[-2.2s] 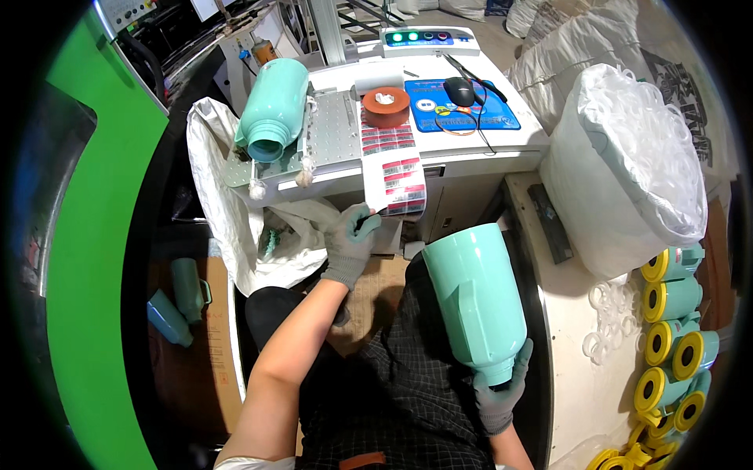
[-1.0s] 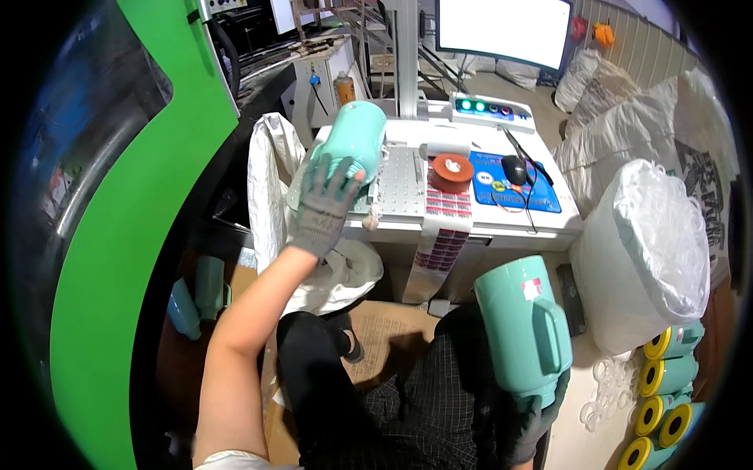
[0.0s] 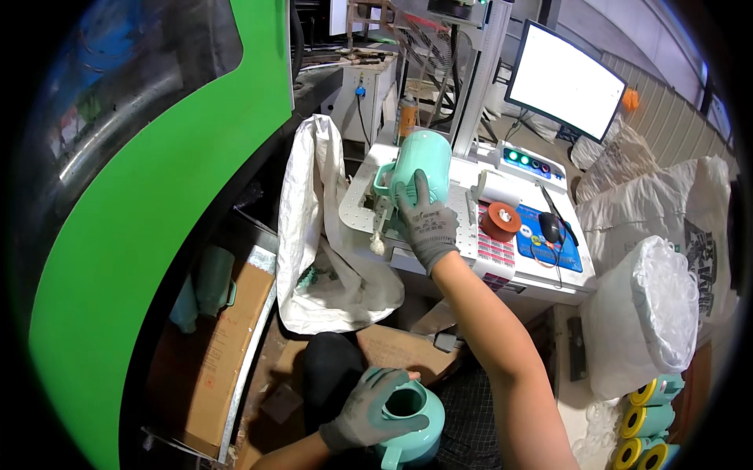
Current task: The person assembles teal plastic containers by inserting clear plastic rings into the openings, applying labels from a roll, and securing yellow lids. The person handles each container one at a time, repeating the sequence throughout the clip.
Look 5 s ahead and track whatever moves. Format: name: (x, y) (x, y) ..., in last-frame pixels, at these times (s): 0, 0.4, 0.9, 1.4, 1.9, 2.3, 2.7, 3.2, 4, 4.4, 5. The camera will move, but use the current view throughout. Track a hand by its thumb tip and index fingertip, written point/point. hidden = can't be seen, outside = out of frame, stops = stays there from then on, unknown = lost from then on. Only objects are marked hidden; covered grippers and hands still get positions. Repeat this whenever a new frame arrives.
teal plastic container with handle: (421, 170) (405, 173) (424, 174) stops
teal plastic container with handle: (409, 423) (419, 422) (414, 420) (419, 419) (410, 391) (413, 397) (444, 407) (468, 418) (614, 445) hidden hidden
yellow lid with black center: hidden hidden hidden hidden (567, 460) (502, 419) (542, 403) (534, 421) (555, 456) hidden hidden
left hand: (421, 425)/(414, 376) (399, 418)/(399, 372) (398, 396)/(412, 351) (419, 384)/(429, 348) (388, 337)/(385, 315) (358, 378)/(365, 362) (399, 400)/(398, 375) (383, 386)/(400, 383) outside/(556, 435) (478, 450)/(503, 425) (446, 431)/(463, 410)
right hand: (404, 213)/(397, 184) (384, 253)/(391, 221) outside/(583, 469) unknown

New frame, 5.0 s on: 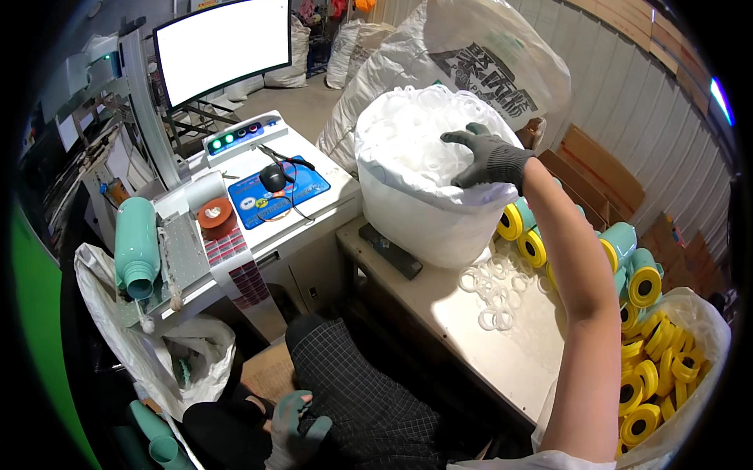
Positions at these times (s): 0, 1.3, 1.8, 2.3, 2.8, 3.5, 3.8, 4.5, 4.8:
bunch of clear plastic rings: hidden (471, 116) (474, 110) (531, 104) (533, 278) (534, 291) (529, 291) hidden hidden
left hand: (320, 420)/(307, 398) (310, 412)/(299, 399) (308, 412)/(297, 400) (308, 413)/(300, 401) (333, 409)/(325, 394) (334, 413)/(325, 396) (329, 414)/(320, 402) (309, 411)/(310, 411) (317, 406)/(316, 404)
right hand: (458, 186)/(447, 140) (463, 110)/(469, 95) (473, 96)/(480, 82) (534, 83)/(535, 74) (535, 270)/(545, 259) (552, 287)/(552, 271) (557, 220)/(571, 204) (384, 117)/(401, 92) (404, 135)/(409, 105)

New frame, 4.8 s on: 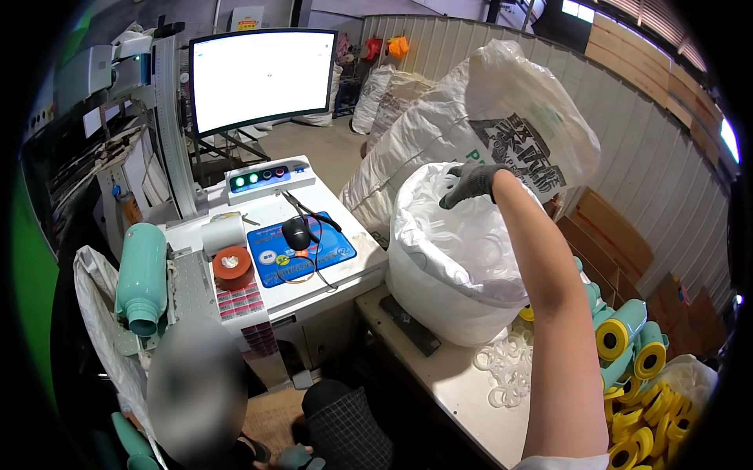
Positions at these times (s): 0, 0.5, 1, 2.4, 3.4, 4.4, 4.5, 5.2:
teal plastic container with handle: (142, 462) (142, 462) (142, 462) hidden hidden outside outside outside
bunch of clear plastic rings: hidden (447, 197) (465, 177) (588, 292) (537, 361) hidden hidden hidden
left hand: (316, 462)/(315, 460) (312, 463)/(306, 457) (311, 462)/(305, 454) outside/(315, 462) outside/(325, 467) outside outside outside
right hand: (445, 211)/(450, 176) (448, 216)/(448, 185) (463, 190)/(464, 166) (590, 278)/(598, 269) (547, 326)/(556, 322) outside/(287, 465) outside/(274, 462) outside/(338, 467)

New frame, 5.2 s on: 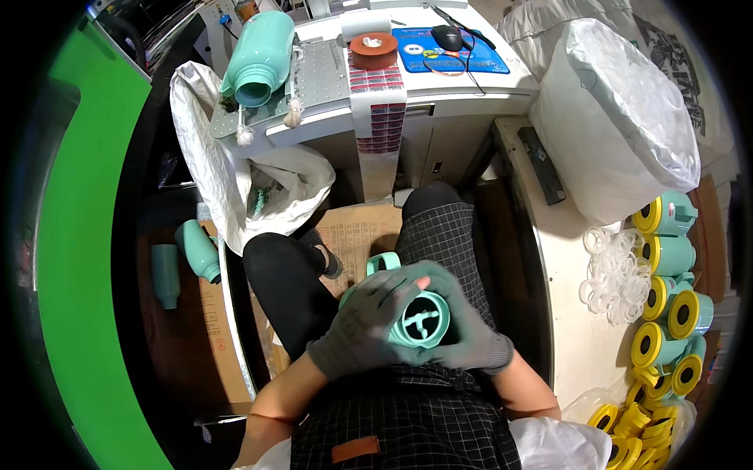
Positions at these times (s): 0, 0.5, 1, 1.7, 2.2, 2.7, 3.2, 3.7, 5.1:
teal plastic container with handle: (402, 308) (371, 309) (340, 331) (436, 300) (432, 304) (405, 289) (383, 287) (381, 304) (487, 235)
clear plastic ring: hidden hidden hidden (585, 289) (588, 297) (404, 280) (384, 286) hidden hidden
small teal plastic sprue: (419, 320) (337, 244) (270, 177) hidden hidden hidden hidden hidden hidden
left hand: (424, 347)/(414, 283) (451, 348)/(462, 289) (402, 368)/(405, 313) (401, 310)/(411, 262) (390, 314)/(403, 255) (391, 314)/(386, 301) (391, 321)/(383, 295) (370, 280)/(378, 264) (370, 170)/(358, 156)
right hand: (425, 348)/(428, 283) (456, 345)/(454, 334) (338, 216)/(349, 166) (576, 297)/(582, 295) (587, 294)/(591, 289) (401, 296)/(414, 261) (396, 339)/(399, 304) (380, 328)/(389, 314) (488, 314)/(538, 273)

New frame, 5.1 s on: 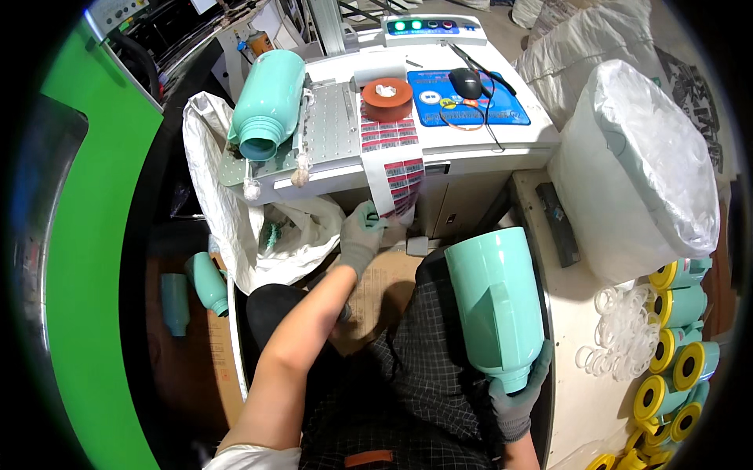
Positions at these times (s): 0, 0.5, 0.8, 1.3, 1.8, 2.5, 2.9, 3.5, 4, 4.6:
teal plastic container with handle: (268, 102) (268, 102) (268, 102) (268, 102) (268, 102) (264, 285) (340, 373) (354, 369) (349, 348) (348, 345)
teal plastic container with handle: (497, 305) (487, 312) (488, 314) (485, 318) (484, 317) (383, 130) (266, 95) (271, 101) stops
yellow lid with black center: hidden hidden hidden hidden hidden hidden hidden hidden (603, 466) (515, 345)
small red sticker label: hidden (388, 214) (381, 229) (455, 295) (465, 285) (325, 101) hidden hidden hidden hidden
left hand: (383, 222)/(372, 206) (380, 224)/(376, 214) (374, 238)/(368, 231) (439, 295)/(446, 296) (400, 279)/(376, 264) (291, 344)/(238, 293) (353, 376)/(324, 326) (327, 375)/(320, 316) (332, 340)/(335, 285) (314, 323)/(309, 280)
right hand: (490, 380)/(545, 339) (473, 386)/(534, 346) (468, 388)/(530, 351) (461, 389)/(522, 363) (470, 389)/(532, 349) (416, 216)/(453, 145) (266, 154)/(250, 112) (312, 243)/(313, 197) (599, 450)/(609, 449) (543, 355)/(543, 344)

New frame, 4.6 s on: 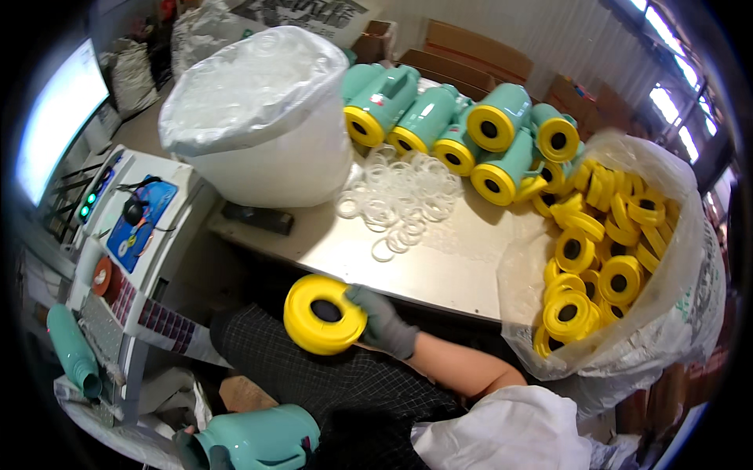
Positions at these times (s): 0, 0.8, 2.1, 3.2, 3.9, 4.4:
teal plastic container with handle: (259, 438) (235, 422) (450, 73) hidden hidden hidden
teal plastic container with handle: outside outside outside outside outside (227, 449)
yellow lid with black center: (325, 314) (243, 365) (454, 119) hidden hidden hidden
small red sticker label: (307, 444) (234, 396) hidden hidden hidden hidden
left hand: (213, 448)/(183, 430) (233, 449)/(231, 435) (303, 416)/(268, 397) outside outside (306, 413)/(250, 364)
right hand: (347, 293)/(344, 286) (267, 394)/(239, 356) (468, 147)/(457, 132) (263, 361)/(256, 354) (229, 429)/(198, 405) (297, 401)/(274, 399)

